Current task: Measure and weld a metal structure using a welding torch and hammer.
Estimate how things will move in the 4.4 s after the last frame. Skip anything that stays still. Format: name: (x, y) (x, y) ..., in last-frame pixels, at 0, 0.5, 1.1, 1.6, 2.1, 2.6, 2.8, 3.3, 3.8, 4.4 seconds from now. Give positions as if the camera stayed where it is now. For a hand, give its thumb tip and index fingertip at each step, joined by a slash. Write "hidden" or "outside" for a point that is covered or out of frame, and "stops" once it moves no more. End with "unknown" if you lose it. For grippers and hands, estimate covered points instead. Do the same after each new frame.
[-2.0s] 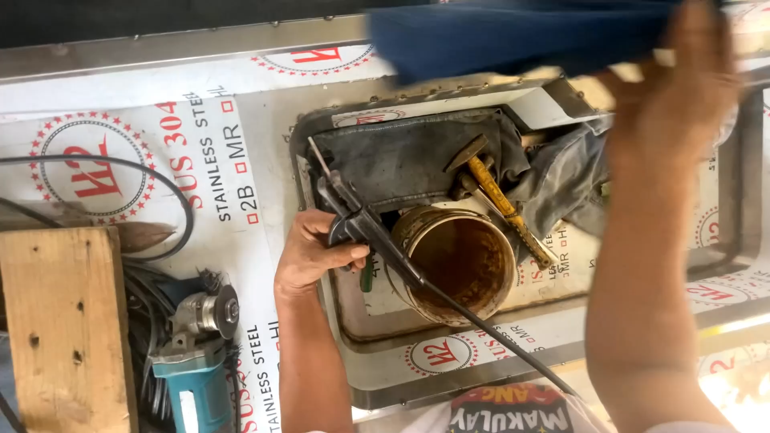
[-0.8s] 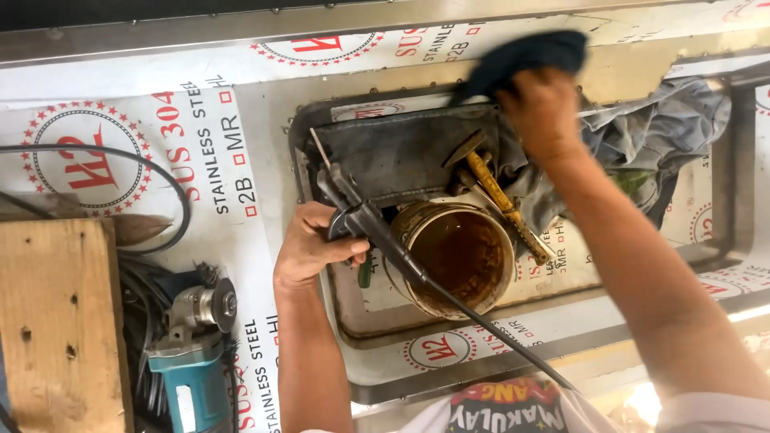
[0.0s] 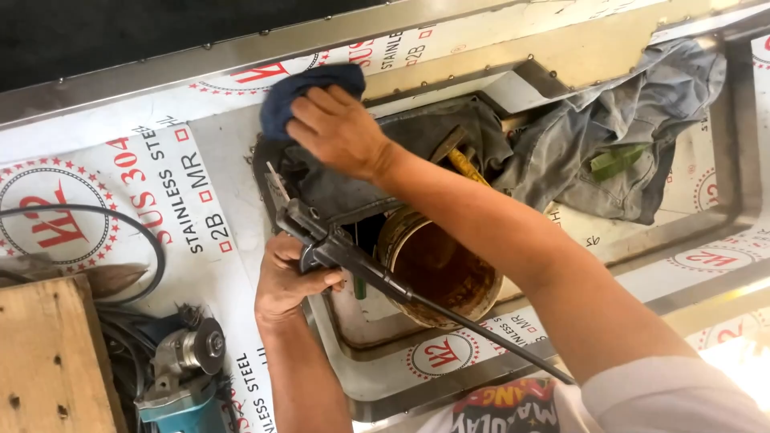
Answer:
dark blue rag: (308, 91) (411, 63) (246, 209) (513, 158) (436, 215) (432, 237) stops
black welding electrode holder: (333, 247) (304, 281) (322, 294) (353, 391) outside (425, 396) (471, 341) (564, 274) (715, 188) (755, 163)
stained white plastic bucket: (440, 269) (440, 269) (440, 269) (440, 269) (440, 269) (440, 269) (440, 269) (440, 269) (400, 319) (386, 290)
left hand: (341, 277)/(337, 262) (312, 310)/(304, 296) (324, 333)/(326, 279) outside/(365, 405) outside outside outside (381, 404)/(359, 407) (401, 351)/(391, 345) (389, 327)/(378, 327)
right hand: (300, 137)/(298, 128) (369, 120)/(381, 112) (307, 233)/(278, 223) (553, 164)/(543, 147) (469, 235)/(456, 226) outside/(468, 413) (531, 376)/(516, 357) (605, 313)/(600, 295) (727, 235)/(730, 223) (754, 201)/(763, 199)

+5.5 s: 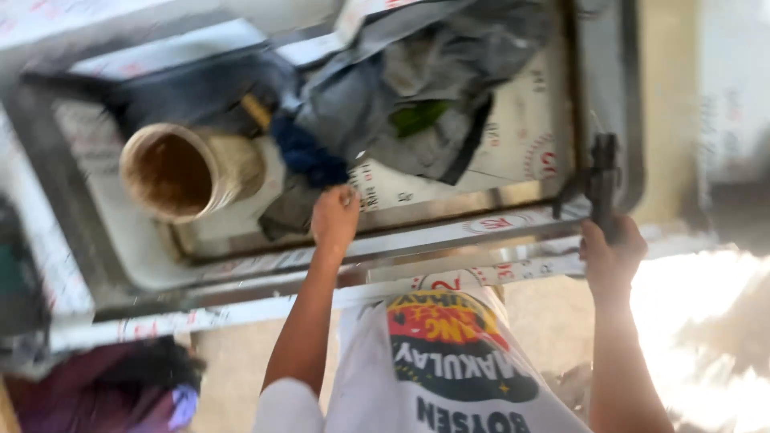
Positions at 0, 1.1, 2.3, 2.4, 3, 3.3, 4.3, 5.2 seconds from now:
dark blue rag: (308, 154) (282, 206) (387, 244) (367, 248) (346, 265) (364, 257) (354, 280) (353, 270)
black welding electrode holder: (603, 186) (566, 178) (674, 198) (711, 208) outside outside outside outside
stained white plastic bucket: (186, 172) (202, 175) (435, 173) (416, 180) (366, 203) (383, 196) (358, 206) (356, 185)
large gray cloth: (409, 90) (409, 90) (409, 90) (409, 90) (409, 90) (409, 90) (409, 90) (429, 85)
small green glass pane: (417, 117) (417, 117) (417, 117) (417, 117) (417, 117) (417, 117) (417, 117) (456, 145)
left hand: (356, 196)/(346, 192) (245, 197)/(254, 189) (400, 212)/(405, 208) (380, 217)/(384, 217) (345, 238)/(345, 229) (359, 230)/(362, 227) (342, 250)/(346, 245) (340, 239)/(346, 232)
right hand: (586, 223)/(594, 220) (554, 213)/(557, 214) (649, 234)/(657, 223) (682, 242)/(692, 231) outside outside (412, 165)/(433, 186) (460, 167)/(473, 123)

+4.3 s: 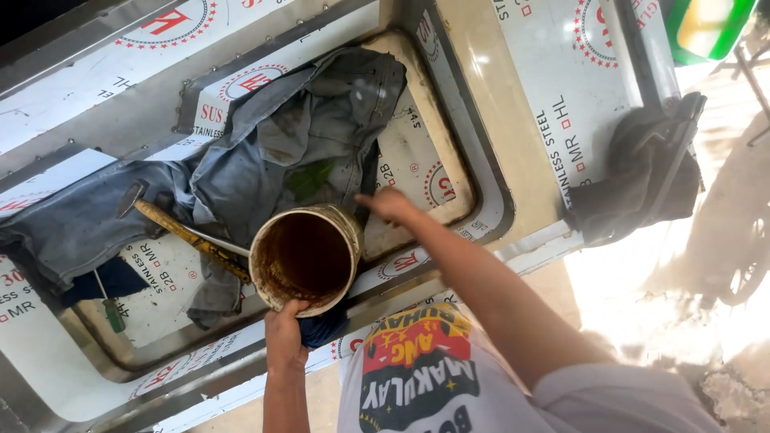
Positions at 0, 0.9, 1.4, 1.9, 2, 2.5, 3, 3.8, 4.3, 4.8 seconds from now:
dark blue rag: (322, 327) (317, 315) (320, 313) (337, 296) (346, 282) (356, 270) (446, 244) (528, 79) (483, 69) (521, 74)
stained white plastic bucket: (306, 259) (297, 244) (307, 235) (333, 216) (338, 204) (351, 198) (329, 165) stops
large gray cloth: (283, 144) (349, 134) (356, 137) (362, 127) (364, 125) (373, 128) (345, 89) stops
small green glass pane: (309, 179) (388, 178) (409, 161) (392, 154) (390, 157) (410, 160) (401, 127) stops
left hand: (303, 302)/(307, 294) (297, 293)/(303, 283) (303, 291)/(307, 280) (320, 273)/(320, 258) (331, 252)/(338, 251) (340, 232)/(342, 235) (468, 268)/(437, 215) unknown
right hand: (356, 198)/(381, 214) (400, 192)/(402, 149) (410, 193)/(432, 151) (391, 178)/(418, 121) (392, 179)/(417, 126) (426, 178)/(431, 169) (462, 231)/(459, 227) (588, 163)/(588, 158) (498, 192)/(501, 175) (466, 175)/(475, 162)

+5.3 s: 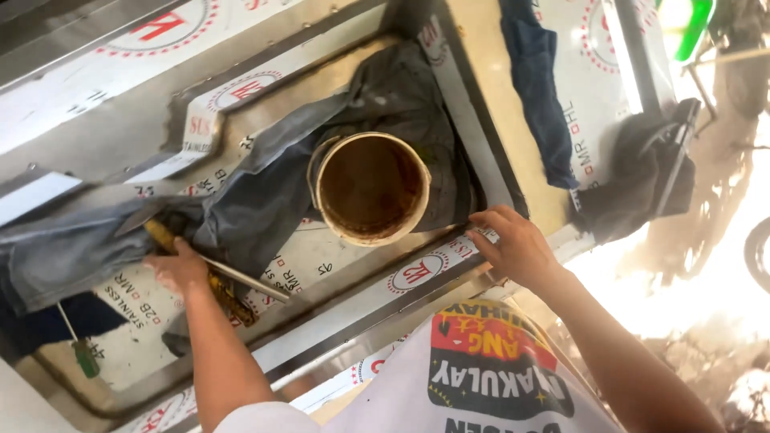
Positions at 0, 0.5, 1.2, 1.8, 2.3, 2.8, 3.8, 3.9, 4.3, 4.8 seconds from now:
yellow-handled hammer: (192, 262) (137, 290) (496, 218) (497, 186) (485, 177) (481, 159) (460, 181) (458, 184) (459, 185) (468, 182)
left hand: (178, 237)/(143, 259) (121, 262)/(108, 263) (436, 176)/(428, 181) (451, 140)/(447, 153) (450, 139)/(452, 150) (440, 137)/(442, 143) (439, 143)/(442, 153) (440, 143)/(443, 153) (442, 141)/(444, 150) (442, 147)/(449, 143)
right hand: (470, 234)/(472, 220) (499, 255)/(498, 242) (520, 241)/(519, 235) (537, 287)/(537, 289) (490, 252)/(489, 262) (465, 269)/(464, 276) (474, 318)/(474, 322) (490, 320)/(489, 324) (465, 171)/(490, 115) (450, 169)/(463, 130)

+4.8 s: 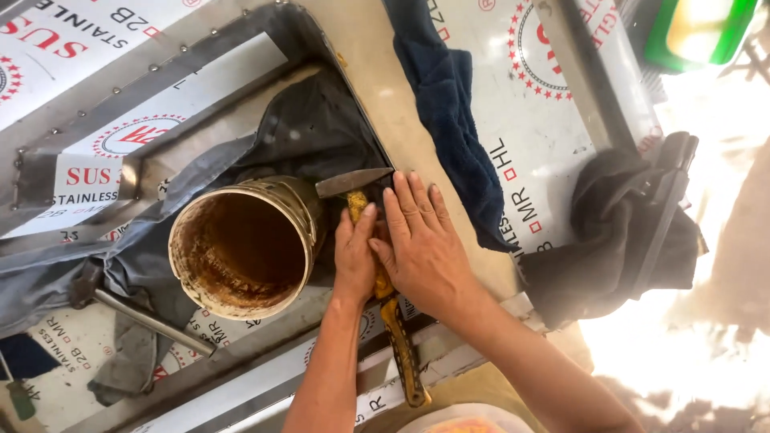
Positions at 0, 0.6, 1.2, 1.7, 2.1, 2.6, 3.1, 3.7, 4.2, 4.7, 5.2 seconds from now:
yellow-handled hammer: (380, 277) (377, 276) (390, 312) (383, 365) (387, 353) (351, 303) (336, 295) (337, 289) (339, 312) (358, 319) (344, 325)
left hand: (370, 209)/(384, 202) (360, 209)/(371, 216) (365, 242)/(375, 244) (357, 309)/(362, 307) (371, 284)/(372, 286) (358, 236)/(357, 240) (345, 219)/(348, 223) (341, 216)/(343, 223) (334, 237)/(339, 241) (349, 254)/(353, 260) (334, 250)/(337, 255)
right hand: (376, 241)/(394, 191) (420, 348)/(428, 333) (409, 335)/(416, 331) (407, 305)/(416, 301) (409, 305)/(421, 302) (390, 273)/(411, 214) (386, 195)/(387, 137) (424, 305)/(422, 259) (369, 215)/(364, 156) (333, 151)/(308, 90) (386, 225)/(373, 178)

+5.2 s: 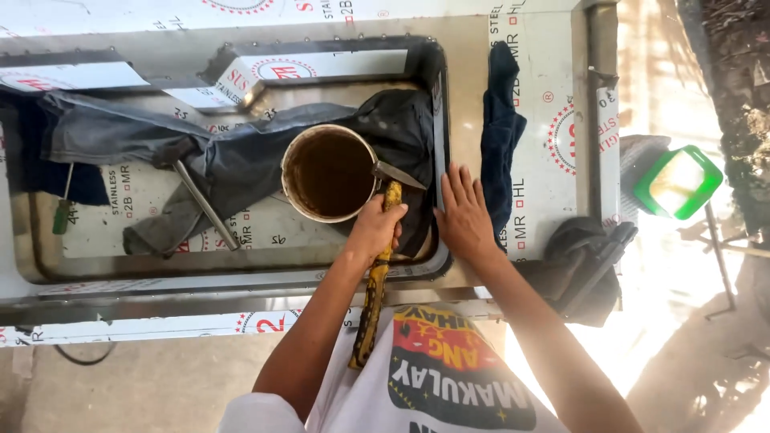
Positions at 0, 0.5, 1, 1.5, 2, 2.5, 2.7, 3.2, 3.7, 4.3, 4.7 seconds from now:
yellow-handled hammer: (381, 259) (379, 259) (375, 254) (398, 247) (401, 243) (399, 203) (413, 205) (408, 218) (336, 212) (404, 201) (446, 203)
left hand: (404, 202)/(400, 209) (401, 211)/(395, 212) (398, 202)/(393, 205) (432, 201)/(425, 205) (436, 196)/(430, 198) (445, 199)/(460, 175) (438, 210)/(449, 180) (388, 236)/(363, 228) (325, 246)/(318, 261) (383, 226)/(363, 221) (426, 221)/(402, 215)
right hand: (436, 208)/(446, 172) (426, 201)/(441, 158) (439, 193)/(456, 151) (458, 244)/(483, 204) (463, 203)/(476, 182) (468, 186)/(456, 184) (478, 189)/(467, 188) (460, 198)/(451, 201) (434, 203)/(471, 172) (538, 246)/(536, 242) (552, 289)/(549, 286)

